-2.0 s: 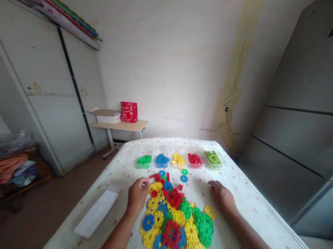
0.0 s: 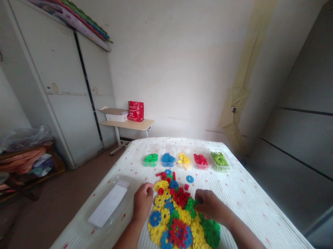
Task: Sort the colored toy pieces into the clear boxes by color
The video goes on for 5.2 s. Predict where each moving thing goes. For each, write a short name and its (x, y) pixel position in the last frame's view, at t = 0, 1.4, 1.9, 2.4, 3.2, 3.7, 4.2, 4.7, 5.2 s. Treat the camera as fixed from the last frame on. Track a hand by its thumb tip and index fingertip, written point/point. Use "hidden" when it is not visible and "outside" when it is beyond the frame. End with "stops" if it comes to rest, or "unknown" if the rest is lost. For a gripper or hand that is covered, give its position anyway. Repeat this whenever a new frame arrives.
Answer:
blue gear disc: (155, 219) (157, 216) (151, 207) (157, 199) (167, 208) (166, 158) hidden hidden hidden
left hand: (150, 188)/(154, 187) (153, 219)/(157, 210) (148, 213)/(151, 208) (158, 204)/(162, 195) (164, 216)/(172, 205) (165, 159)/(165, 157) (165, 179)/(165, 179) (155, 203)/(161, 198) (152, 196)/(159, 190)
right hand: (200, 210)/(199, 205) (224, 193)/(222, 194) stops

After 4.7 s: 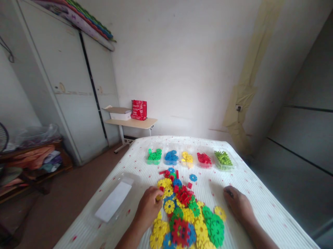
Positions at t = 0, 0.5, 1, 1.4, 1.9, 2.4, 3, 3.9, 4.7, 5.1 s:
blue gear disc: (193, 178) (193, 178) (193, 178) (193, 178) (194, 177) (175, 196) (173, 150) hidden hidden hidden
blue gear disc: hidden (160, 197) (156, 202) (155, 202) (154, 199) (167, 197) (173, 150) hidden hidden hidden
left hand: (159, 200)/(164, 195) (156, 193)/(162, 188) (154, 203)/(161, 192) (153, 203)/(159, 197) (155, 202)/(159, 201) (165, 198)/(166, 192) (158, 195)/(161, 188) (157, 195)/(163, 191) (156, 194)/(162, 192) (160, 190)/(163, 187)
right hand: (226, 192)/(224, 194) (226, 192)/(224, 194) (226, 192)/(224, 194) (218, 186)/(214, 186) (192, 176)/(193, 174) (180, 197)/(175, 196) (176, 156)/(175, 154) (180, 186)/(177, 180) (201, 175)/(201, 179) (211, 188)/(209, 190)

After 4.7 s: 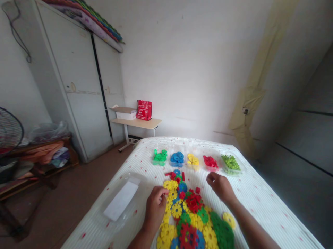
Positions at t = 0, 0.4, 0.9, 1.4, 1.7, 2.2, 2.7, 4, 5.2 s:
red square lattice piece: (194, 201) (194, 201) (194, 201) (194, 199) (193, 197) (208, 179) (211, 160) (211, 160) hidden
left hand: (163, 196)/(169, 194) (167, 192)/(170, 189) (164, 192)/(167, 189) (165, 192)/(168, 190) (166, 191)/(168, 190) (166, 191)/(169, 190) (165, 191)/(168, 190) (193, 193)/(196, 195) (180, 193)/(184, 193)
right hand: (209, 179)/(209, 183) (219, 193)/(216, 195) (201, 190)/(197, 192) (192, 203)/(196, 198) (194, 204)/(193, 199) (209, 178)/(209, 179) (218, 154)/(218, 156) (232, 195)/(229, 198) (230, 202)/(226, 201)

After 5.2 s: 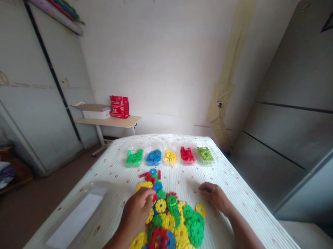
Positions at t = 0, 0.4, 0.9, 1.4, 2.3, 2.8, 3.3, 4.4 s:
bunch of green gear discs: (195, 223) (195, 223) (192, 222) (196, 214) (191, 203) (169, 195) (134, 156) (134, 156)
left hand: (151, 196)/(156, 195) (134, 211)/(138, 208) (136, 210)/(140, 208) (136, 210)/(140, 208) (134, 210)/(139, 207) (133, 205)/(138, 203) (130, 204)/(135, 200) (139, 190)/(145, 180)
right hand: (202, 193)/(199, 193) (198, 238)/(190, 214) (200, 237)/(187, 216) (197, 224)/(194, 217) (189, 200)/(191, 199) (164, 196)/(167, 190) unknown

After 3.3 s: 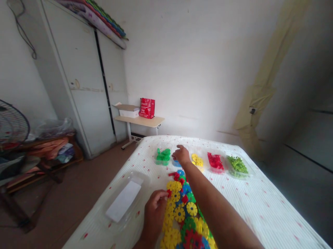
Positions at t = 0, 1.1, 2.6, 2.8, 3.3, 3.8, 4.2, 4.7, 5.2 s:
bunch of yellow gear discs: (174, 186) (177, 185) (181, 182) (192, 165) (198, 157) (198, 157) (198, 157) hidden hidden
stack of green gear discs: (203, 207) (203, 207) (203, 207) (203, 207) (203, 207) (203, 207) (202, 207) (204, 201) (192, 191)
left hand: (165, 197)/(169, 196) (170, 187)/(175, 179) (180, 181)/(180, 181) (192, 161)/(190, 161) (185, 168)/(184, 168) (168, 190)/(167, 190) stops

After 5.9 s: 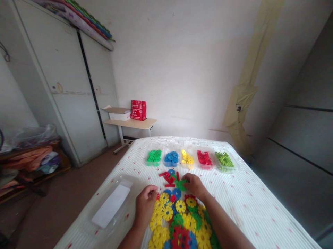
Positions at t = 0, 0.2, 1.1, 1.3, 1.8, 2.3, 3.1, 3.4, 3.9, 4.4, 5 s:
stack of green gear discs: (181, 185) (181, 185) (165, 158) (154, 156) (154, 156) hidden hidden hidden hidden hidden hidden
blue gear disc: (172, 172) (172, 172) (172, 172) (172, 172) (172, 172) (172, 171) (178, 195) (165, 195) (171, 194) (176, 193) (165, 192)
left hand: (157, 191)/(158, 191) (157, 191)/(158, 190) (156, 190)/(157, 190) (155, 190)/(157, 190) (163, 180)/(168, 176) (172, 171)/(169, 169) (175, 194)/(176, 196) (162, 193)/(165, 194) (175, 193)/(179, 191) (173, 194)/(176, 194) (163, 193)/(167, 191)
right hand: (186, 185)/(182, 182) (185, 186)/(181, 181) (169, 163)/(167, 160) (168, 159)/(167, 157) (218, 189)/(216, 191) stops

